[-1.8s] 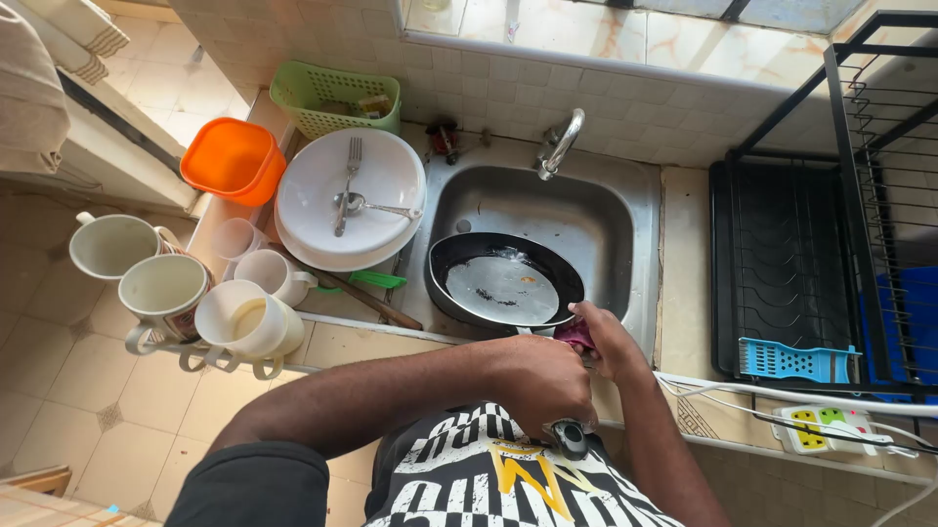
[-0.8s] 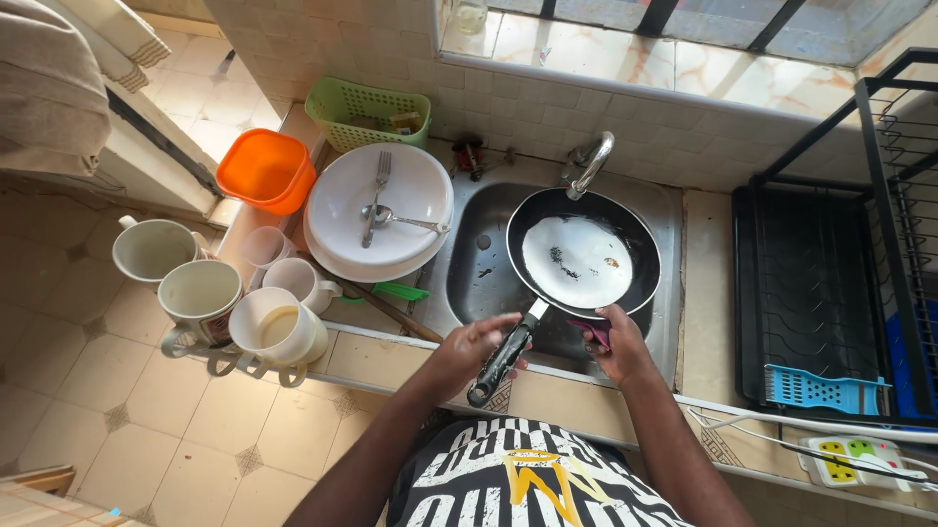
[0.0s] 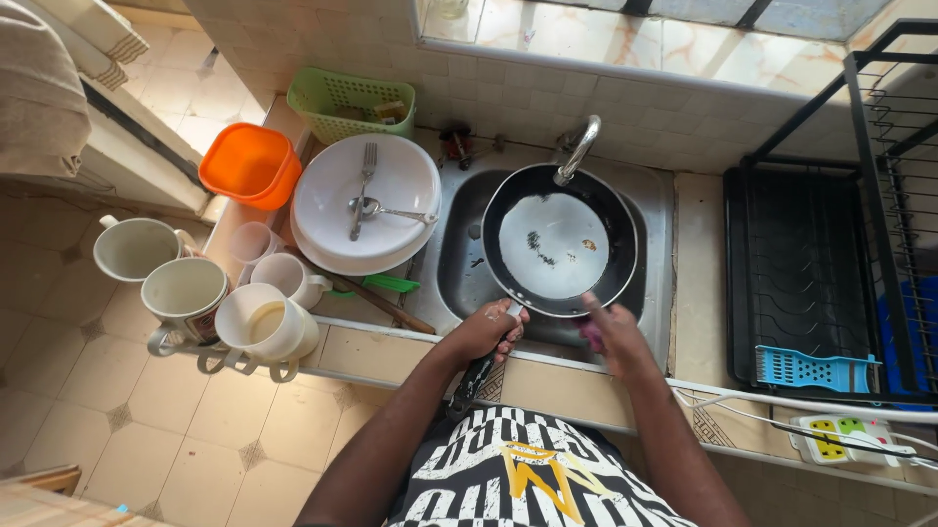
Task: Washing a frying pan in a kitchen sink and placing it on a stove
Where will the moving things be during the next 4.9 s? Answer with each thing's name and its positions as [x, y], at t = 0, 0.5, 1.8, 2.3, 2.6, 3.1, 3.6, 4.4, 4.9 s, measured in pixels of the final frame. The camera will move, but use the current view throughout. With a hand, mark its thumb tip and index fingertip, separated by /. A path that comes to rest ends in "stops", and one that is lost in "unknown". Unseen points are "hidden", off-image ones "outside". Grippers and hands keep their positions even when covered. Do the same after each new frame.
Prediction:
black frying pan: [558, 243] [557, 238] [569, 248] [582, 260] [586, 265] [586, 272] [588, 273] [588, 284] [581, 278]
pink scouring sponge: [591, 332] [643, 252] [510, 266] [545, 208] [558, 202] [546, 230] [520, 254] [605, 221] [605, 306]
left hand: [520, 320]/[523, 317] [516, 322]/[519, 318] [518, 322]/[516, 325] [518, 333]/[522, 337] [521, 335]/[526, 341] [522, 338]/[526, 347] [523, 338]/[525, 348] [524, 344]/[522, 356] [523, 335]/[517, 348]
right hand: [587, 297]/[591, 317] [635, 249]/[639, 249] [518, 289]/[512, 279] [547, 216]/[542, 215] [558, 206]/[556, 205] [546, 221]/[547, 220] [517, 273]/[514, 265] [606, 227]/[601, 226] [609, 315]/[598, 310]

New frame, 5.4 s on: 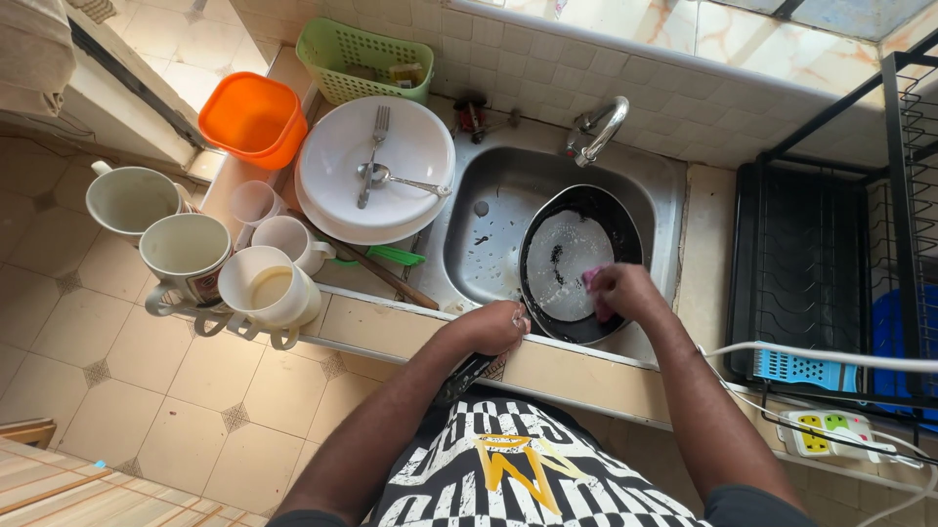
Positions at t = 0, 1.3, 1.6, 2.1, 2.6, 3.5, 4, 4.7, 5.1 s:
pink scouring sponge: [595, 287] [599, 281] [592, 284] [593, 284] [586, 287] [523, 273] [548, 317] [595, 279] [591, 277]
right hand: [601, 294]/[590, 290] [604, 279]/[599, 274] [597, 279]/[593, 276] [602, 276]/[594, 277] [590, 283]/[588, 276] [518, 270]/[517, 264] [553, 331]/[551, 327] [601, 275]/[598, 266] [596, 272]/[590, 266]

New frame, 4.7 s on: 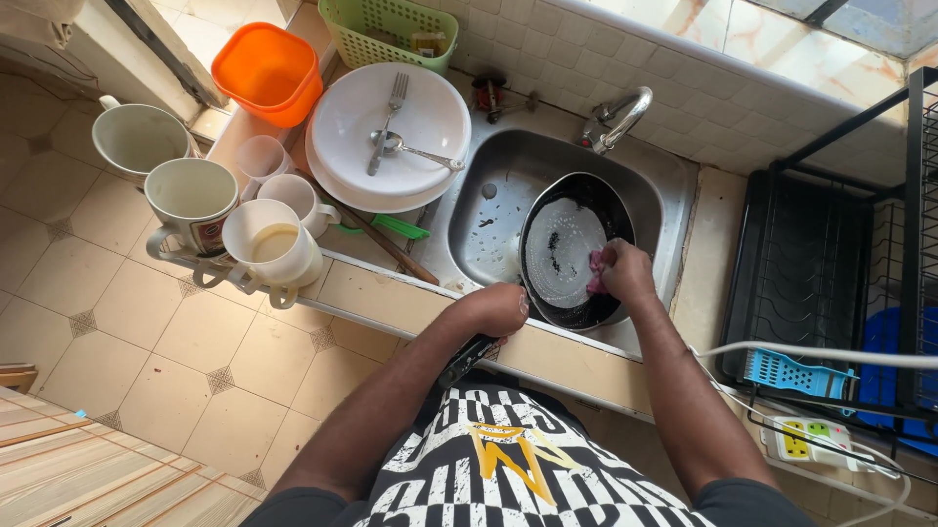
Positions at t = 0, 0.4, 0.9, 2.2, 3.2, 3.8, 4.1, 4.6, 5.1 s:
black frying pan: [576, 250] [573, 247] [577, 250] [565, 264] [553, 254] stops
pink scouring sponge: [598, 269] [593, 267] [605, 246] [549, 238] [558, 277] [496, 237] [484, 267] [535, 309] [516, 304]
left hand: [523, 312]/[514, 329] [524, 311]/[513, 330] [527, 313]/[518, 328] [522, 318]/[526, 332] [514, 327]/[520, 335] [515, 326]/[518, 336] [512, 324]/[514, 340] [515, 325]/[516, 347] [517, 327]/[517, 348]
right hand: [604, 265]/[601, 257] [600, 263]/[594, 256] [601, 245]/[604, 242] [551, 243]/[546, 238] [559, 287]/[555, 283] [490, 234]/[492, 220] [488, 282]/[481, 272] [554, 323]/[547, 323] [511, 307]/[515, 305]

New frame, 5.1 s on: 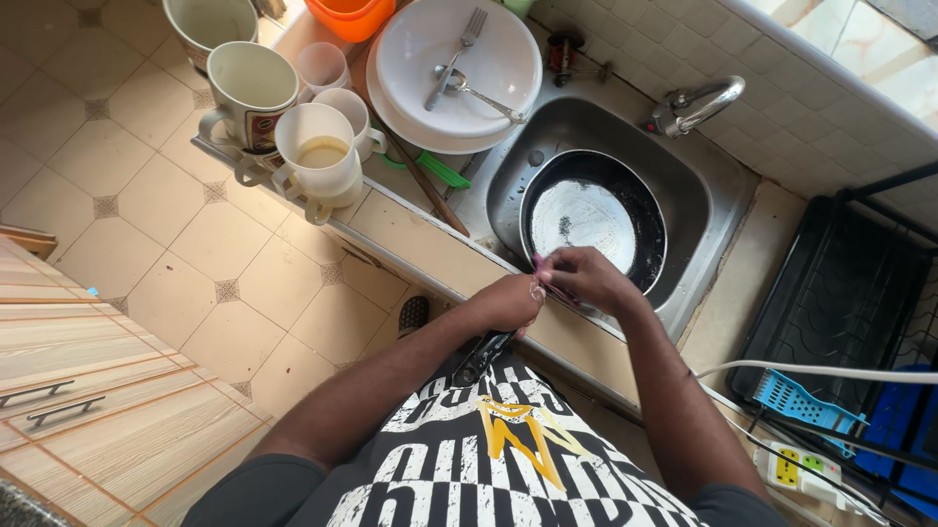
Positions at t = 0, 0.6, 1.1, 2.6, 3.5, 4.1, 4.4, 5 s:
black frying pan: [592, 228] [591, 229] [590, 233] [593, 235] [607, 241] [613, 249] [609, 268] [612, 271]
pink scouring sponge: [544, 274] [543, 270] [621, 255] [624, 234] [611, 261] [580, 297] [616, 216] [566, 332]
left hand: [538, 297]/[533, 318] [536, 298]/[534, 315] [537, 297]/[536, 311] [532, 298]/[531, 312] [526, 313]/[520, 324] [523, 314]/[512, 325] [522, 321]/[508, 331] [526, 327]/[513, 337]
right hand: [539, 276]/[542, 275] [539, 269]/[541, 267] [616, 252]/[625, 262] [614, 236]/[621, 239] [610, 290]/[605, 281] [579, 317]/[577, 308] [615, 222]/[611, 213] [572, 340]/[570, 336]

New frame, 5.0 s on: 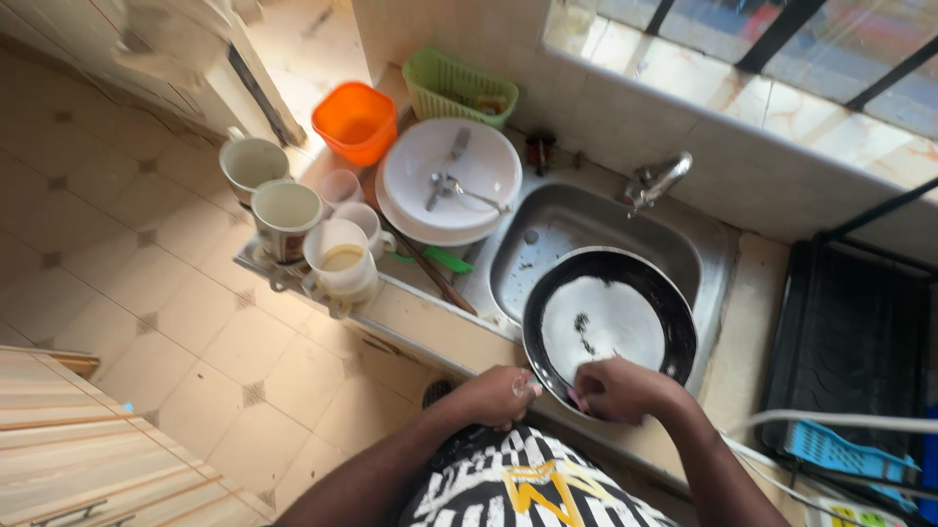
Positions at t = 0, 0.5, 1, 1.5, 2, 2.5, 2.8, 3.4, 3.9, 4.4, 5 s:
black frying pan: [608, 331] [621, 341] [613, 336] [617, 332] [635, 300] [653, 289] [670, 298] [651, 282] [647, 300] [650, 309] [644, 311]
pink scouring sponge: [577, 395] [616, 409] [610, 409] [629, 399] [776, 307] [780, 309] [791, 285] [741, 255] [704, 233] [633, 289] hidden
left hand: [537, 393]/[526, 404] [541, 398]/[531, 382] [536, 405]/[525, 386] [547, 424]/[536, 381] [558, 366]/[539, 377] [562, 374]/[574, 384] [591, 377]/[587, 396] [574, 361]/[580, 382] [574, 372]/[573, 389] stops
right hand: [584, 402]/[581, 399] [631, 434]/[605, 408] [630, 422]/[612, 415] [631, 405]/[636, 404] [782, 320]/[794, 311] [763, 314]/[778, 344] [787, 297]/[797, 256] [600, 311]/[613, 265] [692, 241]/[711, 215] [629, 309]/[638, 270] [584, 280]/[578, 248]

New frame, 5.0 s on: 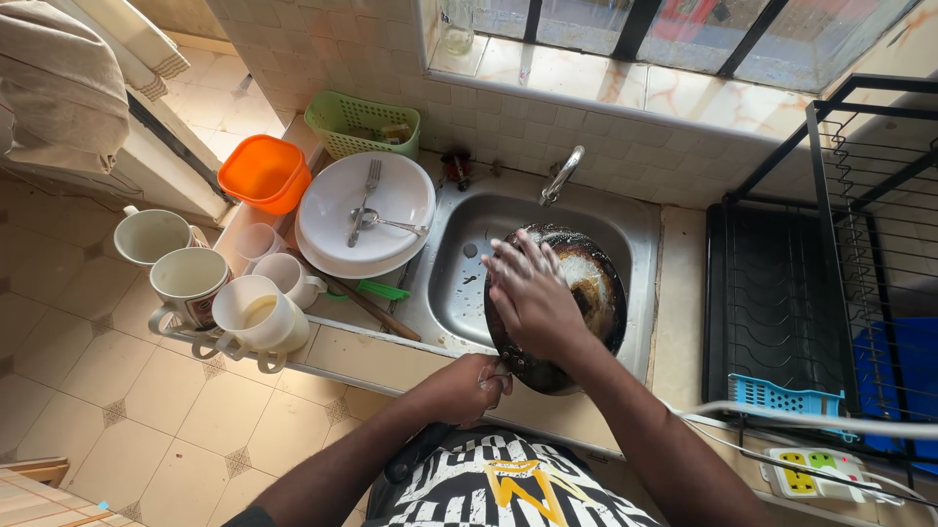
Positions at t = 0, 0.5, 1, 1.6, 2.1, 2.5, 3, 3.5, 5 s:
black frying pan: [555, 307] [542, 290] [531, 288] [526, 317] [522, 301] [515, 291] [512, 308] [511, 307] [496, 318]
pink scouring sponge: hidden hidden hidden [575, 274] [589, 339] [533, 321] [558, 322] [492, 322] [547, 284]
left hand: [499, 382]/[504, 399] [490, 372]/[492, 387] [486, 370]/[485, 389] [488, 378]/[483, 403] [482, 362]/[486, 390] [485, 362]/[489, 388] [487, 381]/[489, 403] [484, 386]/[485, 407] [471, 383]/[473, 412]
right hand: [491, 290]/[484, 260] [495, 362]/[474, 330] [452, 292]/[443, 283] [562, 240]/[557, 261] [597, 295]/[596, 280] [524, 323]/[543, 287] [553, 268]/[563, 252] [475, 303]/[483, 262] [513, 235]/[517, 240]

